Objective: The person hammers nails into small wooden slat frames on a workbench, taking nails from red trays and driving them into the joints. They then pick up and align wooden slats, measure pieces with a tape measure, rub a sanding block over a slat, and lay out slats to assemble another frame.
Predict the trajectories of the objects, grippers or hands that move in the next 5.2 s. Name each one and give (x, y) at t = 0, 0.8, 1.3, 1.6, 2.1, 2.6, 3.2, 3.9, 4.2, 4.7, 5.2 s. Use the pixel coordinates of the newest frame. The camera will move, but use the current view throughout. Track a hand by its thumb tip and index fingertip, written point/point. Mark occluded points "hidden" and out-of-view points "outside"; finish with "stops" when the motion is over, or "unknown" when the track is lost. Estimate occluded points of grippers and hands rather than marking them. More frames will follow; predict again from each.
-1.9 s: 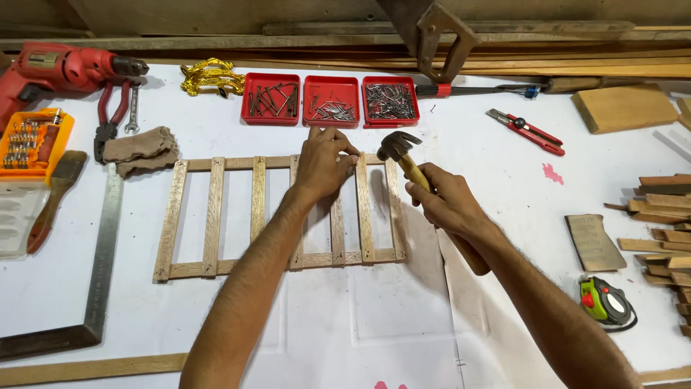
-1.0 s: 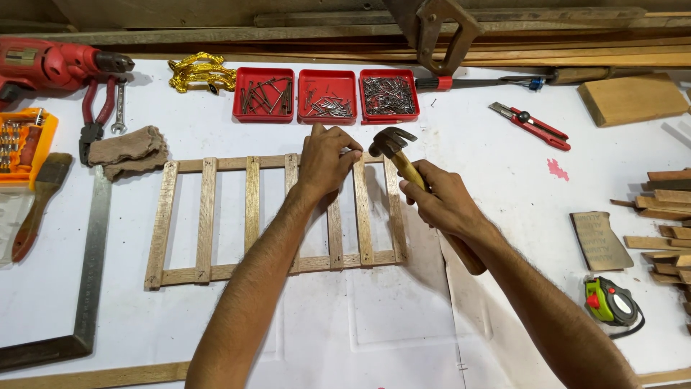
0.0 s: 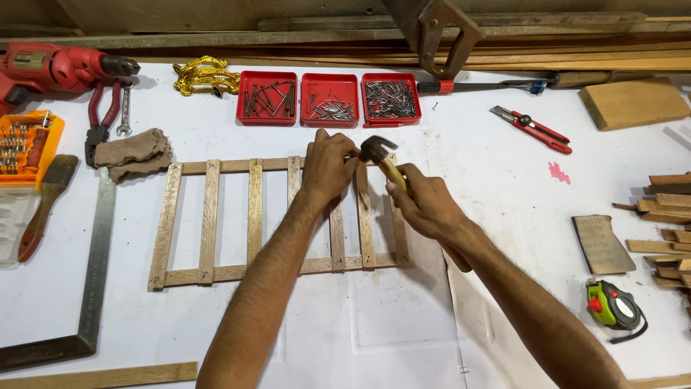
claw hammer with wooden handle: (415, 200) (419, 198) (410, 200) (412, 197) (411, 194) (405, 204) (430, 207) (554, 295) (553, 310) (551, 296) (551, 296)
left hand: (361, 161)/(357, 157) (362, 192)/(349, 144) (366, 196)/(350, 144) (364, 194)/(351, 145) (363, 194)/(348, 145) (367, 193)/(350, 149) (362, 195)/(348, 149) (498, 261)/(513, 228) (522, 265)/(531, 234) (568, 257)/(575, 236) (597, 246)/(609, 231)
right hand: (390, 186)/(393, 178) (397, 179)/(399, 168) (389, 181)/(389, 173) (392, 177)/(394, 171) (393, 176)/(392, 160) (384, 186)/(384, 180) (406, 188)/(414, 179) (527, 274)/(539, 264) (550, 271)/(560, 261) (581, 262)/(614, 247) (597, 269)/(609, 265)

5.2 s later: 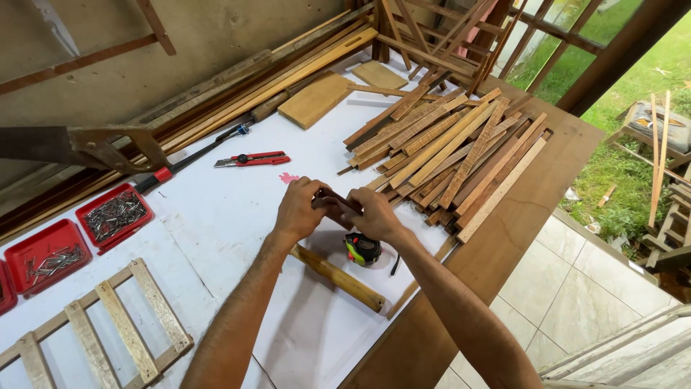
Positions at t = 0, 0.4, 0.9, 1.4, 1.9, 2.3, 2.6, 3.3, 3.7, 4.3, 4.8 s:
folded piece of sandpaper: (337, 204) (296, 220) (142, 310) (125, 354) (136, 316) (123, 309) (140, 337) (128, 296) (133, 310) (132, 309) (127, 322)
left hand: (329, 206)/(328, 192) (281, 212)/(275, 196) (124, 319)/(119, 317) (133, 370)/(134, 347) (132, 345)/(139, 327) (122, 330)/(126, 318) (141, 357)/(142, 348) (126, 318)/(131, 307) (133, 335)/(135, 319) (131, 339)/(134, 310) (128, 350)/(127, 331)
right hand: (344, 219)/(350, 211) (312, 202)/(306, 222) (162, 281)/(164, 291) (167, 343)/(133, 344) (178, 314)/(148, 317) (160, 307)/(140, 306) (182, 333)/(154, 334) (163, 293)/(144, 292) (171, 303)/(148, 305) (169, 308)/(145, 303) (157, 316)/(145, 311)

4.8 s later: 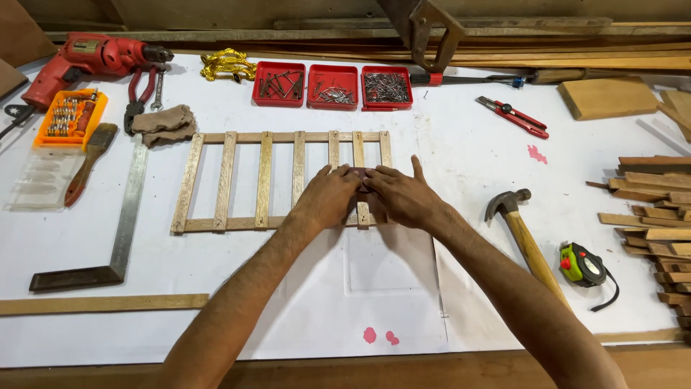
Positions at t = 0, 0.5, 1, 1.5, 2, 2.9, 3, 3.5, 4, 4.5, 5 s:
folded piece of sandpaper: (361, 179) (366, 186) (360, 161) (365, 202) (363, 166) (479, 193) (518, 201) (572, 231) (564, 234) (567, 232) (569, 230)
left hand: (347, 199)/(352, 184) (351, 205)/(361, 184) (349, 181)/(359, 165) (357, 221)/(358, 207) (353, 180)/(357, 170) (474, 187)/(458, 184) (513, 195)/(495, 190) (565, 222)/(563, 210) (553, 228)/(548, 220) (506, 189)/(502, 173) (369, 183)/(359, 167)
right hand: (380, 192)/(368, 180) (387, 203)/(375, 190) (373, 181)/(366, 161) (388, 215)/(372, 202) (374, 184)/(367, 163) (505, 182)/(510, 179) (549, 190)/(554, 189) (605, 233)/(610, 228) (590, 237)/(604, 234) (569, 200)/(577, 196) (421, 182)/(427, 172)

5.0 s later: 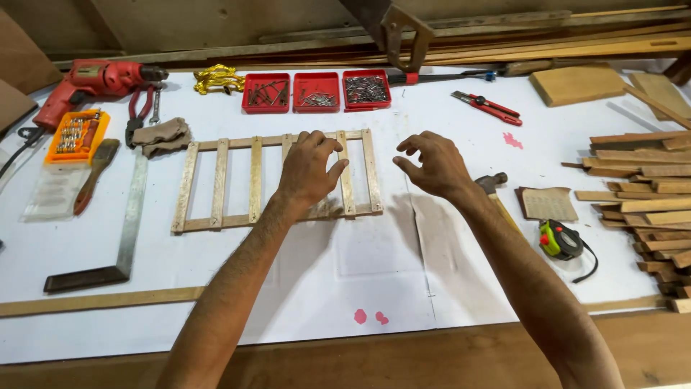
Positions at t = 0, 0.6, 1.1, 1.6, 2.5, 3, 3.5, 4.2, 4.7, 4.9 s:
left hand: (347, 164)/(338, 151) (344, 225)/(328, 173) (344, 222)/(327, 178) (341, 218)/(326, 175) (345, 211)/(328, 165) (343, 128)/(332, 110) (348, 79)/(346, 70) (345, 73)/(347, 66) (366, 68)/(362, 50) (377, 81)/(366, 56)
right hand: (396, 161)/(401, 152) (354, 224)/(348, 186) (352, 222)/(349, 188) (352, 218)/(348, 185) (360, 200)/(356, 166) (378, 122)/(384, 115) (372, 78)/(371, 74) (374, 65)/(372, 66) (390, 59)/(385, 59) (394, 65)/(386, 64)

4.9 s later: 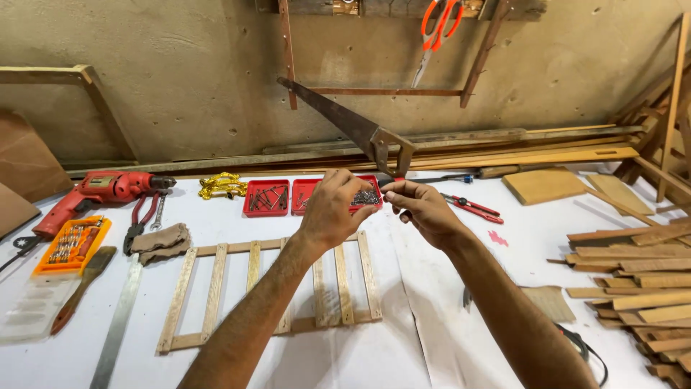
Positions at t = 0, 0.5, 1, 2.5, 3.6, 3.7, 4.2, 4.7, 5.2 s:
claw hammer with wooden handle: (469, 300) (469, 300) (469, 300) (384, 309) (420, 310) (418, 313) (414, 325) (413, 325) (414, 317)
small metal nail: (381, 194) (433, 234) (496, 280) (343, 310) (347, 315) (347, 316) stops
left hand: (377, 210)/(366, 189) (436, 241)/(430, 235) (495, 280)/(493, 275) (337, 308)/(336, 305) (345, 318)/(343, 313) (345, 321)/(344, 313) (347, 321)/(344, 314) (348, 321)/(344, 316) (345, 335)/(340, 307)
right hand: (390, 194)/(382, 192) (440, 239)/(435, 233) (504, 314)/(507, 300) (349, 318)/(369, 294) (389, 298)/(392, 301) (390, 305)/(392, 305) (382, 320)/(384, 314) (383, 323)/(384, 315) (385, 313)/(384, 304)

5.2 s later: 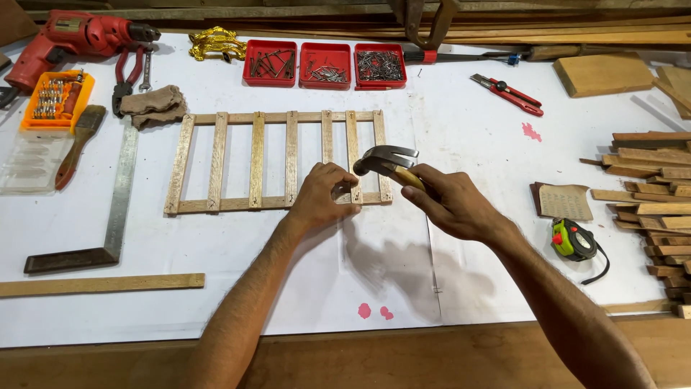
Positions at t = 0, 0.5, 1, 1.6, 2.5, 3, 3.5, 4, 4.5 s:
claw hammer with wooden handle: (437, 197) (433, 188) (420, 200) (426, 203) (419, 213) (480, 216) (616, 202) (593, 146) (634, 162)
left hand: (358, 212)/(354, 184) (358, 212)/(352, 184) (360, 212)/(352, 187) (361, 213)/(351, 189) (359, 213)/(351, 189) (400, 190)/(389, 155) (485, 191)/(506, 158) (486, 169)/(495, 145) (543, 200)/(539, 178)
right hand: (406, 190)/(405, 182) (406, 184)/(405, 179) (395, 196)/(398, 197) (399, 198)/(402, 198) (393, 202)/(400, 207) (436, 193)/(442, 189) (527, 202)/(529, 184) (524, 172)/(519, 153) (566, 185)/(582, 176)

